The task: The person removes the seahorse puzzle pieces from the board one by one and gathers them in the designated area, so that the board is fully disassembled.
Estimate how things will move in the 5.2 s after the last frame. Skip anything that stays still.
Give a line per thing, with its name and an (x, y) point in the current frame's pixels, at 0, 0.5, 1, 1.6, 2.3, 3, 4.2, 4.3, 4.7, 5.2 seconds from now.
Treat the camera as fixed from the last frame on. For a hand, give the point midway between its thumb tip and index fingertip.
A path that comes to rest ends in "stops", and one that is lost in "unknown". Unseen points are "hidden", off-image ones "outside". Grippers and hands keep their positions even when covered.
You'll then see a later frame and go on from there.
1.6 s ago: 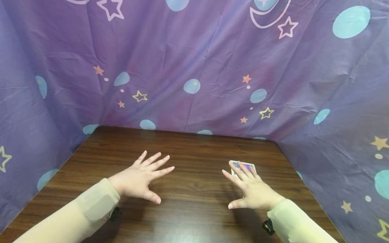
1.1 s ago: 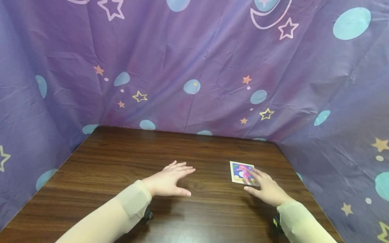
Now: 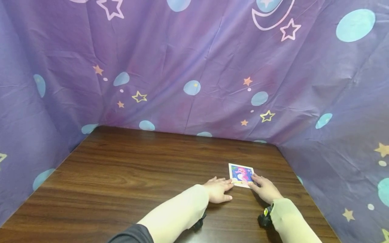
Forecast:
white seahorse puzzle board: (242, 175) (234, 175) (220, 172) (201, 172) (190, 178) (186, 186) (186, 193) stops
left hand: (237, 188) (231, 189) (217, 187) (196, 187) unknown
right hand: (254, 178) (247, 179) (233, 176) (215, 176) (205, 183) (203, 191) (202, 198) unknown

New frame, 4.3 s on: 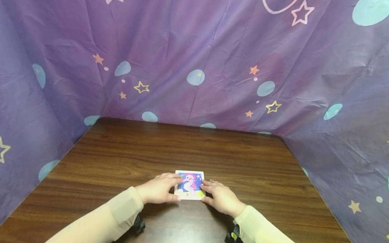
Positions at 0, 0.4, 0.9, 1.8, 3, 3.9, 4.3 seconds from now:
left hand: (188, 188) (188, 185) (193, 199) (197, 202) stops

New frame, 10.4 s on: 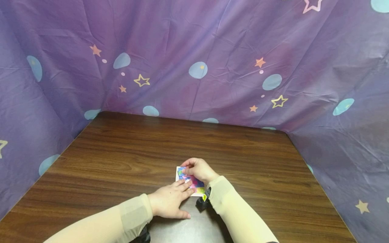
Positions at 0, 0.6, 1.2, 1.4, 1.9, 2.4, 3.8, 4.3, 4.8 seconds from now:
blue and green corner puzzle piece: (182, 171) (183, 168) (199, 160) (209, 158) (219, 159) stops
right hand: (188, 169) (190, 165) (205, 157) (215, 155) (225, 156) (226, 156) (199, 166) (194, 173) (194, 174)

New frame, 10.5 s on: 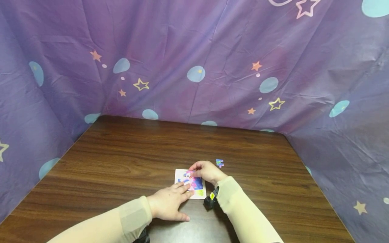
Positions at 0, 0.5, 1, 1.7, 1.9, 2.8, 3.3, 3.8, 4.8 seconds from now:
pink seahorse head puzzle piece: (189, 175) (189, 174) (189, 171) (207, 163) (213, 162) (231, 164) (232, 164) (233, 165) (235, 165)
right hand: (195, 172) (196, 171) (196, 167) (212, 159) (219, 159) (236, 161) (237, 161) (239, 162) (208, 164)

